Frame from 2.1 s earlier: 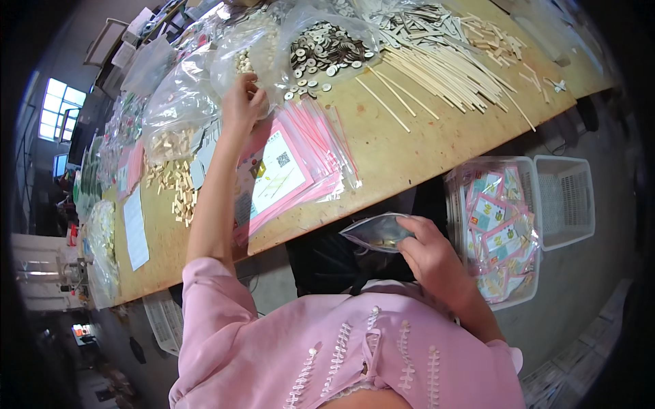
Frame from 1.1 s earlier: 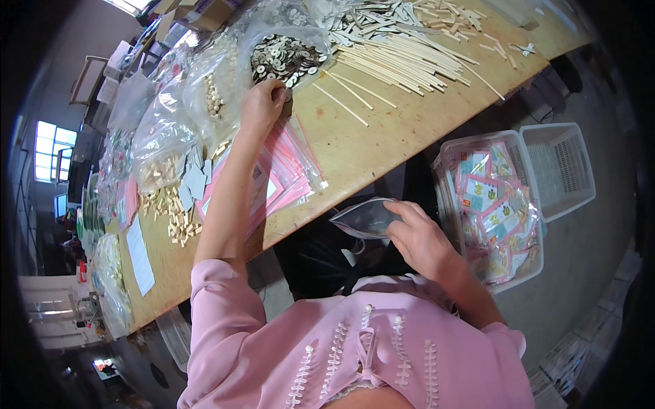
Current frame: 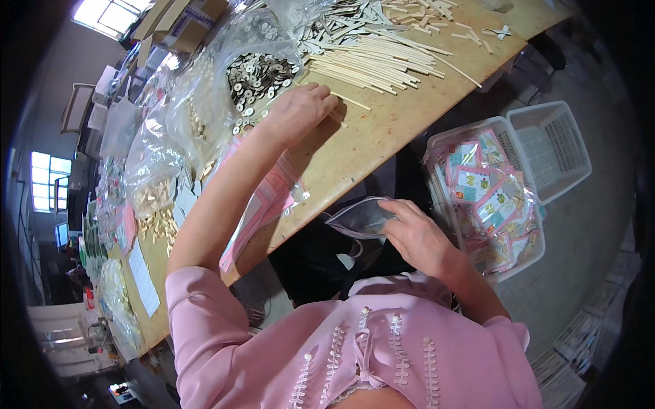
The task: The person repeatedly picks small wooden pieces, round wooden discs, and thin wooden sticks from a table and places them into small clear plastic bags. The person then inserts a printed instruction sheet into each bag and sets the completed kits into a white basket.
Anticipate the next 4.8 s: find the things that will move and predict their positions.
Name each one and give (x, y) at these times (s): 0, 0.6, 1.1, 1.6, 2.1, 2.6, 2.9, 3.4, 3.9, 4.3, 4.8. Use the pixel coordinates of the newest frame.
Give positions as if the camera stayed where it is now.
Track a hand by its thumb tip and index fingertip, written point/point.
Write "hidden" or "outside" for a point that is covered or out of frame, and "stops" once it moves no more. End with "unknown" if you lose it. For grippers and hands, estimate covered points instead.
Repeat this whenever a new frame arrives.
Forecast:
clear zip bag with pink instruction sheet: (361, 219) (368, 212) (361, 217) (387, 165) (383, 178) (381, 177) (377, 174) (385, 173) (395, 167) (385, 179) (386, 180)
pair of thin wooden sticks: (325, 109) (307, 140) (344, 227) hidden hidden hidden hidden hidden hidden hidden hidden
flat wooden strips with holes: hidden hidden hidden hidden hidden hidden (349, 23) (395, 106) hidden hidden hidden
left hand: (323, 111)/(330, 104) (299, 137)/(295, 125) (340, 236)/(338, 216) (362, 193)/(357, 187) (358, 208)/(355, 203) (359, 199)/(352, 195) (353, 195)/(348, 190) (351, 200)/(355, 192) (355, 199)/(359, 192) (356, 201)/(358, 194) (354, 206)/(358, 193)
right hand: (391, 234)/(389, 231) (401, 231)/(402, 227) (393, 231)/(396, 228) (385, 64)/(383, 64) (347, 25)/(351, 20) (361, 31)/(358, 34) (357, 23)/(354, 22) (396, 111)/(390, 97) (408, 143)/(403, 126) (453, 56)/(452, 54) (426, 34)/(426, 26)

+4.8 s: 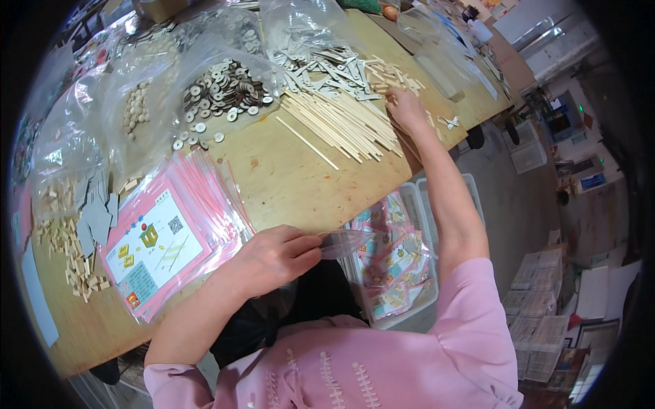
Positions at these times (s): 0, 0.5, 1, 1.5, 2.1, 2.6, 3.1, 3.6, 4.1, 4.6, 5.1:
clear zip bag with pink instruction sheet: (343, 243) (344, 240) (340, 245) (332, 248) (331, 235) (254, 273) (245, 320) (246, 317) (247, 320) (245, 321) (244, 315)
bunch of small wooden blocks: (387, 92) (394, 108) (348, 230) (326, 256) (343, 256) (309, 283) (275, 288) (271, 285) (268, 289) (266, 287) (258, 289)
left hand: (305, 264)/(314, 252) (311, 254)/(313, 248) (309, 257)/(315, 251) (310, 256)/(317, 250) (307, 216)/(314, 213) (188, 287)/(192, 286) (208, 356)/(205, 351) (207, 345)/(212, 329) (230, 347)/(241, 331) (245, 317)/(249, 301) (258, 319)/(249, 290)
right hand: (386, 104)/(389, 96) (397, 108)/(396, 105) (361, 232)/(352, 228) (351, 233)/(341, 226) (352, 252)/(345, 229) (316, 273)/(281, 257) (269, 279)/(260, 277) (271, 275)/(258, 274) (271, 273)/(254, 275) (271, 296)/(259, 278) (269, 288)/(259, 281)

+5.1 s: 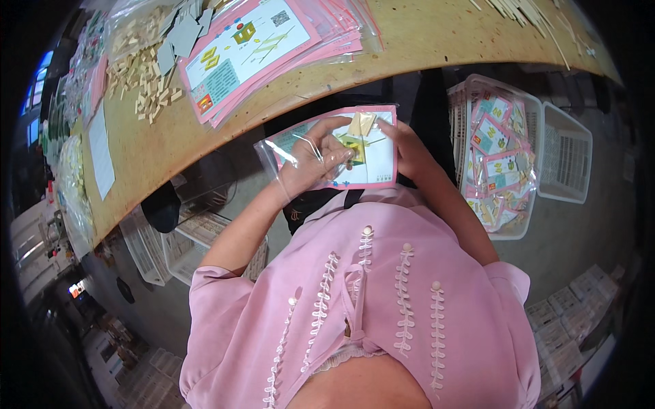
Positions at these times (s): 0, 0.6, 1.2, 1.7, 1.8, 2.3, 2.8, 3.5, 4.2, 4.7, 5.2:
clear zip bag with pink instruction sheet: (336, 150) (337, 151) (339, 150) (339, 154) (339, 156) (340, 155) (340, 159) (338, 161) (333, 164) (334, 153) (362, 133)
bunch of small wooden blocks: (361, 124) (352, 129) (358, 129) (357, 143) (353, 148) (351, 156) (351, 161) (348, 164) (339, 171) (325, 165) (275, 179)
left hand: (351, 155)/(350, 121) (355, 150)/(344, 122) (347, 140)/(349, 122) (348, 149)/(352, 125) (349, 151)/(355, 127) (355, 162)/(348, 148) (355, 165)/(353, 158) (354, 176)/(357, 165) (347, 189)/(351, 179) (340, 183)/(343, 178) (298, 185)/(304, 162)
right hand: (374, 127)/(364, 121) (361, 133)/(360, 126) (368, 133)/(362, 133) (370, 132)/(362, 136) (366, 138)/(361, 138) (358, 150)/(361, 138) (371, 172)/(356, 149) (366, 175)/(354, 148) (358, 187)/(349, 163) (368, 170)/(358, 155) (388, 153)/(379, 137)

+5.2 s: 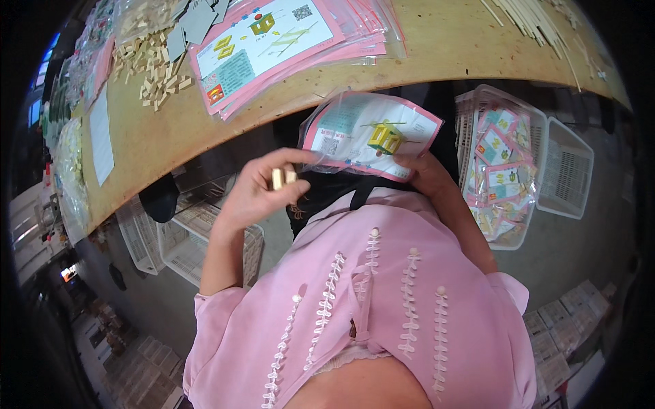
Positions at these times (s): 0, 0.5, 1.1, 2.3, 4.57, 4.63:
clear zip bag with pink instruction sheet: (370, 136) (406, 167) (411, 184) (403, 188) (426, 176) (436, 171)
bunch of small wooden blocks: (283, 178) hidden hidden (349, 198) hidden hidden
left hand: (306, 186)/(313, 163) (379, 198)/(379, 194) (376, 224)/(385, 215) (366, 202)/(367, 193) (367, 181)/(365, 182) (364, 166)/(364, 167)
right hand: (395, 158)/(387, 141) (444, 199)/(432, 189) (444, 200)/(438, 171) (432, 211)/(430, 200) (474, 182)/(471, 179) (489, 182)/(486, 177)

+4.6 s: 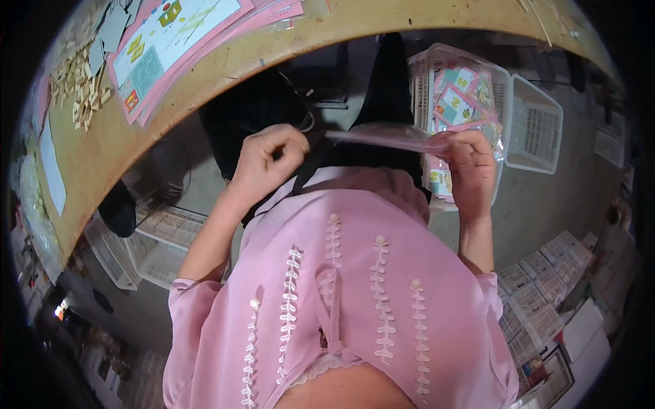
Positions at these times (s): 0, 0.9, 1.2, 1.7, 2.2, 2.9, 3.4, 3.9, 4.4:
clear zip bag with pink instruction sheet: (387, 139) (377, 132) (371, 137) (379, 134) (379, 139) (377, 138) (445, 134) (467, 118) (467, 118)
clear zip bag with pink instruction sheet: (174, 28) (174, 28) (174, 28) (174, 28) (174, 28) (174, 28) (174, 28) (171, 32) (223, 63)
pair of thin wooden sticks: hidden (355, 93) (345, 105) (339, 102) (341, 102) (345, 101) hidden hidden hidden
flat wooden strips with holes: hidden (394, 86) (381, 94) (369, 81) (370, 81) (368, 87) hidden hidden hidden
bunch of small wooden blocks: hidden (356, 73) (345, 86) (342, 82) (348, 80) (346, 81) hidden hidden hidden
left hand: (302, 145)/(304, 146) (353, 100)/(363, 87) (338, 76)/(352, 79) (331, 76)/(347, 81) (334, 80)/(350, 89) (332, 77)/(347, 82) (337, 94)/(342, 85) (246, 28)/outside (282, 127)/(283, 111)
right hand: (450, 146)/(445, 140) (410, 100)/(400, 91) (402, 107)/(390, 102) (405, 98)/(385, 99) (405, 94)/(383, 100) (398, 100)/(382, 101) (465, 127)/(459, 118) (440, 129)/(436, 123) (356, 81)/(337, 92)

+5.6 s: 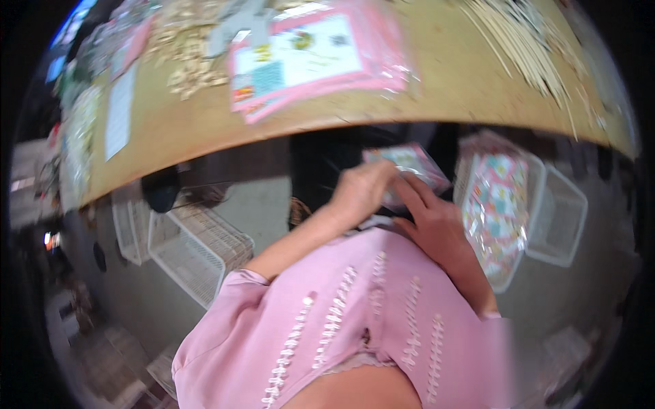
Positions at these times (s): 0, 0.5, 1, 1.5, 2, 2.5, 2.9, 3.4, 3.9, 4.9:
clear zip bag with pink instruction sheet: (406, 172) (394, 187) (399, 187) (383, 182) (378, 153) (365, 163) (368, 167) (373, 169) (376, 165) (409, 157)
bunch of small wooden blocks: hidden (202, 82) (213, 81) (219, 79) (369, 165) (366, 163) (372, 172) (379, 178) (383, 175) hidden
small gray card: (216, 41) (216, 41) (216, 41) (216, 41) (216, 41) (216, 41) (213, 39) (229, 21) (239, 26) hidden
left hand: (387, 171)/(389, 168) (261, 121)/(264, 103) (211, 87)/(215, 72) (226, 84)/(223, 78) (360, 165)/(368, 144) (279, 103)/(278, 94) (272, 39)/(257, 21) (234, 23)/(224, 18) (238, 29)/(238, 26) outside
right hand: (404, 213)/(405, 188) (421, 210)/(415, 199) (428, 204)/(425, 193) (416, 198)/(413, 189) (395, 182)/(392, 176) (400, 181)/(399, 176) (400, 185)/(398, 178) (402, 186)/(400, 177) (404, 185)/(405, 178) (433, 185)/(437, 182)

